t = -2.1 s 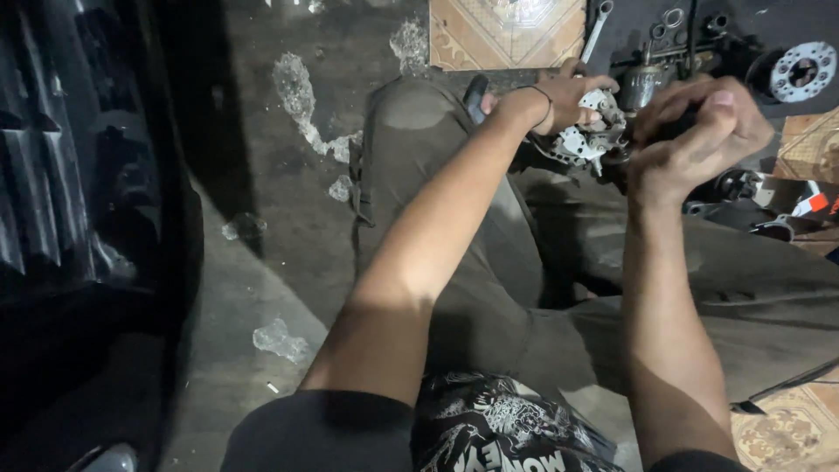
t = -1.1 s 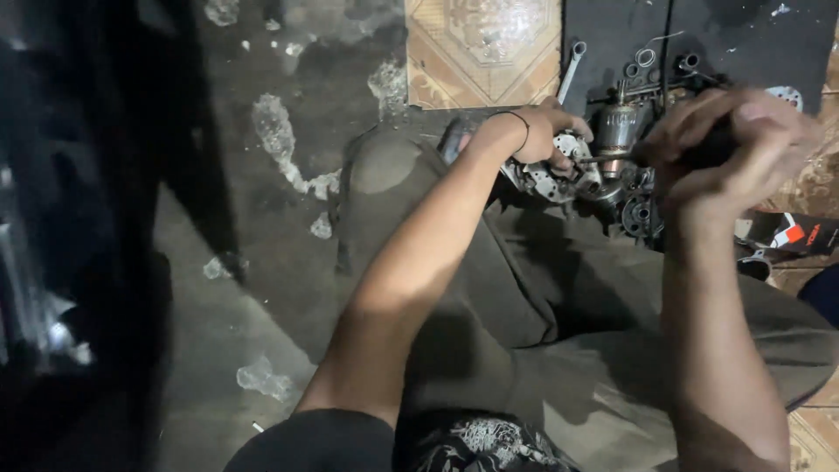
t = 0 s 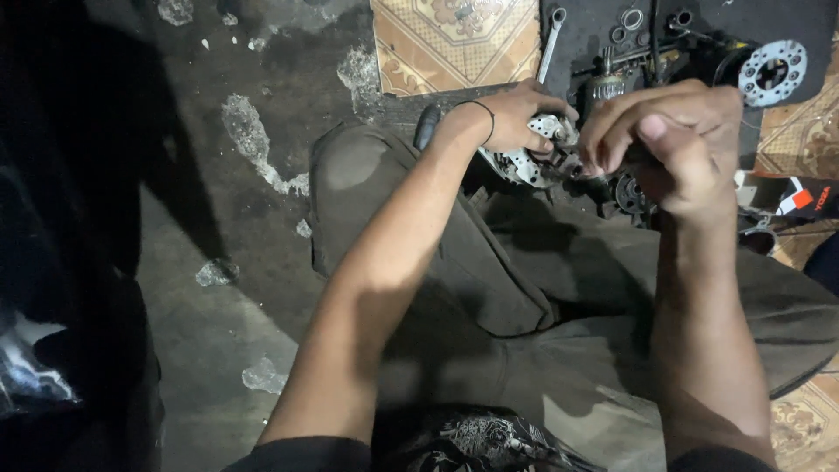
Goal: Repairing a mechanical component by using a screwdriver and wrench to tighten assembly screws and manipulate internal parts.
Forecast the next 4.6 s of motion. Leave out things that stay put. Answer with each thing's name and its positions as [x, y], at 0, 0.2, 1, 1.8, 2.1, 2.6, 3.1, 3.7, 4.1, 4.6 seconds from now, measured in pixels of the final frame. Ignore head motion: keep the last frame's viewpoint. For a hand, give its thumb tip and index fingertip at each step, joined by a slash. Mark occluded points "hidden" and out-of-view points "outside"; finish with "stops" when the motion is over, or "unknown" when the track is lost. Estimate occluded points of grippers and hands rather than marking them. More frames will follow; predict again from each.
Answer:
silver alternator: [535, 147] [548, 144] [551, 135] [552, 142] [555, 147] [558, 145] [550, 141] [559, 136] stops
black-handled screwdriver: [634, 155] [639, 134] [636, 113] [706, 147] [668, 184] [654, 173] [641, 177] [643, 145] [638, 138] [636, 133]
left hand: [545, 151]/[572, 116] [550, 140]/[569, 109] [551, 127]/[574, 85] [553, 134]/[571, 100] [555, 142]/[576, 110] [556, 140]/[579, 107] [557, 137]/[578, 103] [567, 123]/[578, 88] [556, 115]/[569, 84] [552, 116]/[566, 81]
right hand: [641, 129]/[617, 171] [670, 91]/[650, 143] [700, 74]/[659, 95] [738, 144]/[749, 159] [728, 156]/[678, 183] [700, 135]/[663, 166] [637, 168]/[618, 187] [676, 107]/[667, 165] [685, 98]/[648, 131] [674, 103]/[637, 134]

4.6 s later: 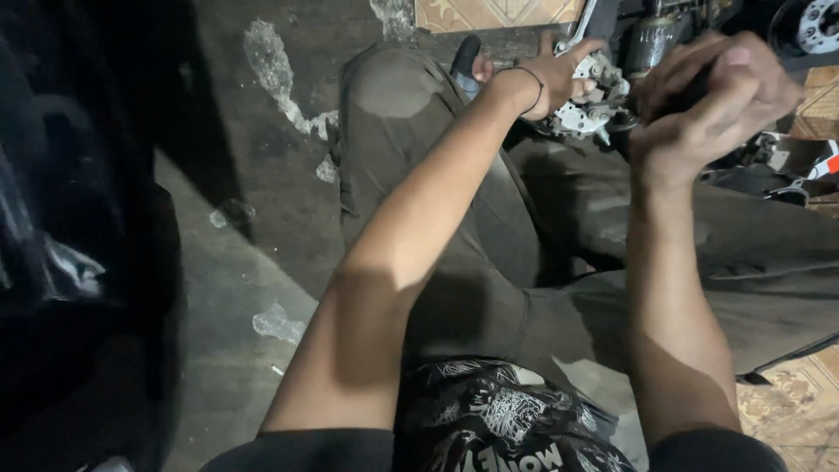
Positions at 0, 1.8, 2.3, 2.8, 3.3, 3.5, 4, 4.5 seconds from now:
silver alternator: [585, 100] [576, 88] [598, 88] [580, 116] [576, 102] [580, 101] [583, 102] [582, 94]
black-handled screwdriver: [682, 97] [461, 11] stops
Y-shaped socket wrench: hidden hidden hidden hidden [755, 102] [706, 86] [679, 84] [683, 86]
left hand: [583, 82]/[602, 45] [607, 118]/[610, 105] [602, 136]/[614, 80] [582, 110]/[591, 67] [584, 101]/[586, 58] [587, 95]/[583, 63] [591, 98]/[585, 64] [589, 54]/[580, 67]

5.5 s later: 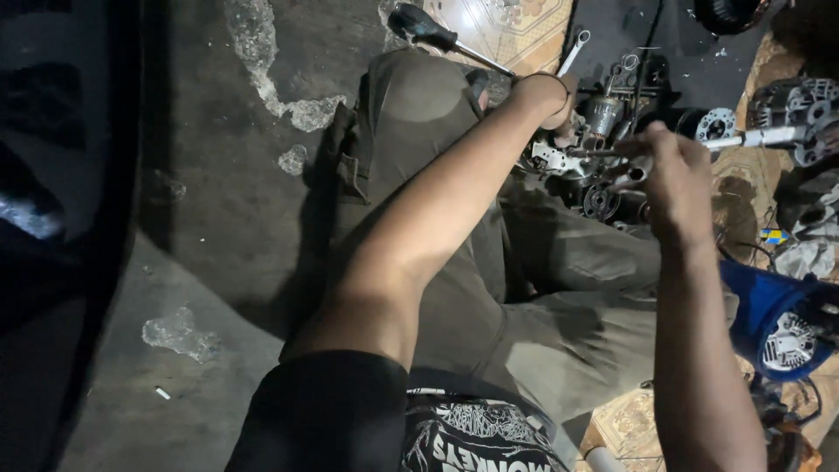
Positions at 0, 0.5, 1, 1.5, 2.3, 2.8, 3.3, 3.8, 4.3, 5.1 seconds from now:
silver alternator: [553, 149] [558, 159] [553, 158] [551, 165] [567, 163] [564, 160] [555, 161] [593, 161] [586, 170] [583, 172]
Y-shaped socket wrench: [679, 147] [681, 155] [685, 151] [675, 158] [677, 149] [648, 149] [695, 148] [672, 152] [661, 145] [664, 155]
left hand: [550, 82]/[560, 103] [574, 152]/[563, 93] [574, 153]/[572, 98] [571, 161]/[573, 110] [575, 169]/[594, 117] [582, 160]/[604, 122] [596, 157]/[611, 153] [643, 163]/[646, 162] [643, 162]/[635, 160] [640, 169]/[644, 160]
right hand: [660, 130]/[623, 145] [650, 165]/[660, 136] [673, 141]/[723, 113] [662, 141]/[738, 129] [665, 168]/[708, 126] [655, 158]/[648, 138] [658, 208]/[631, 187] [747, 140]/[724, 123] [721, 153]/[695, 192] [712, 142]/[696, 143]

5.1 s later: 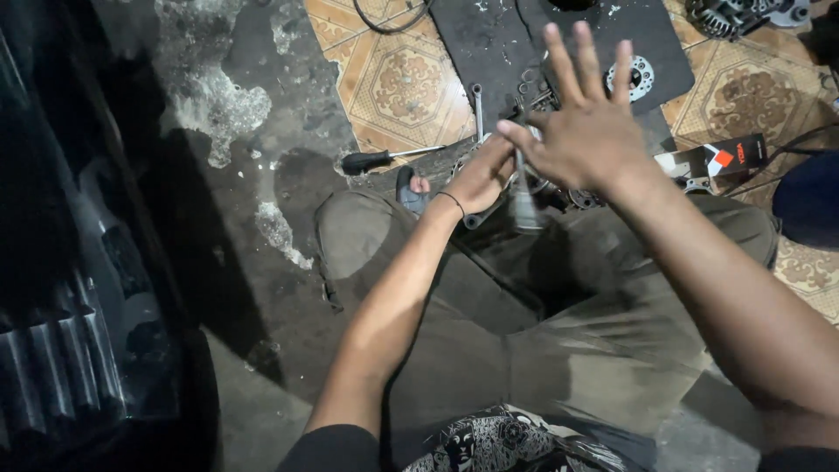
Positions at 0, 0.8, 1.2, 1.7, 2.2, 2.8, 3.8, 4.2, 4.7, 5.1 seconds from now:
Y-shaped socket wrench: [519, 142] [513, 144] [520, 130] [519, 149] [515, 143] [492, 148] [530, 143] [522, 126] [524, 136] [492, 123]
left hand: [522, 159]/[530, 147] [517, 172]/[523, 154] [519, 162]/[525, 152] [520, 167]/[529, 147] [513, 176]/[526, 158] [506, 174]/[517, 161] [521, 160]/[524, 143] [517, 153]/[528, 143] [513, 154]/[527, 147] [499, 159]/[514, 135]
right hand: [504, 125]/[533, 118] [473, 159]/[487, 144] [527, 127]/[545, 106] [523, 154]/[547, 146] [496, 179]/[506, 161] [463, 163]/[479, 145] [481, 156]/[472, 146] [534, 127]/[549, 114] [541, 135]/[557, 143] [481, 120]/[492, 116]

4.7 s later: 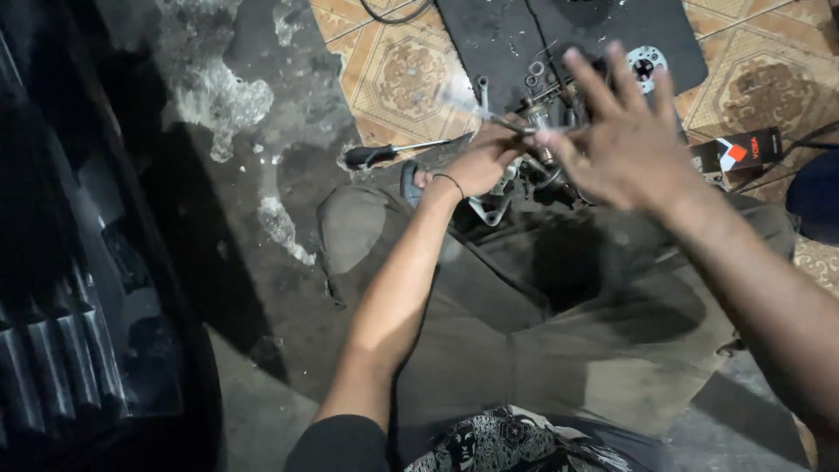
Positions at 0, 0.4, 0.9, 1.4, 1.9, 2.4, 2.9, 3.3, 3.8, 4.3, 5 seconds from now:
Y-shaped socket wrench: [524, 131] [492, 119] [516, 124] [518, 130] [528, 124] [507, 129] [517, 124] [514, 127] [518, 123] [504, 126] [534, 122]
left hand: [514, 150]/[528, 143] [501, 155]/[515, 132] [504, 154]/[515, 147] [510, 153]/[511, 151] [503, 163]/[503, 136] [499, 159]/[498, 149] [507, 162]/[507, 133] [508, 164]/[500, 159] [510, 158]/[501, 157] [507, 152]/[504, 146] [515, 168]/[511, 158]
right hand: [540, 128]/[557, 137] [479, 113]/[491, 111] [502, 98]/[512, 86] [530, 196]/[522, 154] [528, 124]/[517, 118] [530, 124]/[504, 108] [523, 112]/[498, 115] [538, 111]/[525, 103] [528, 121]/[532, 92] [499, 150]/[507, 111] [564, 94]/[513, 116]

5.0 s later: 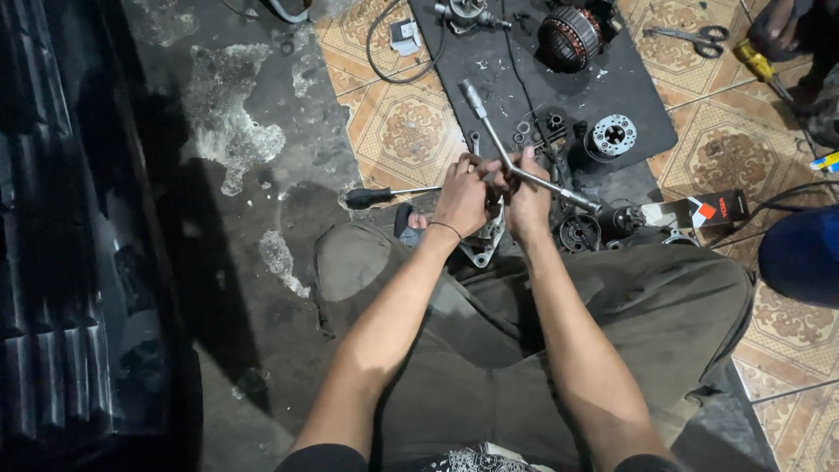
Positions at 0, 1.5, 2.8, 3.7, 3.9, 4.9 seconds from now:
silver alternator: [482, 228] [480, 224] [477, 223] [471, 223] [464, 219] [458, 239]
Y-shaped socket wrench: [511, 168] [558, 167] [500, 207] [491, 202] [478, 203] [469, 220]
left hand: [496, 208]/[493, 199] [472, 180]/[477, 158] [470, 230]/[432, 199] [470, 235]/[454, 192] [471, 234]/[451, 192] [459, 260]/[468, 202]
right hand: [534, 144]/[492, 160] [548, 169]/[538, 154] [490, 213]/[480, 201] [501, 225]/[497, 228] [484, 224]/[488, 209] [477, 216]/[475, 209]

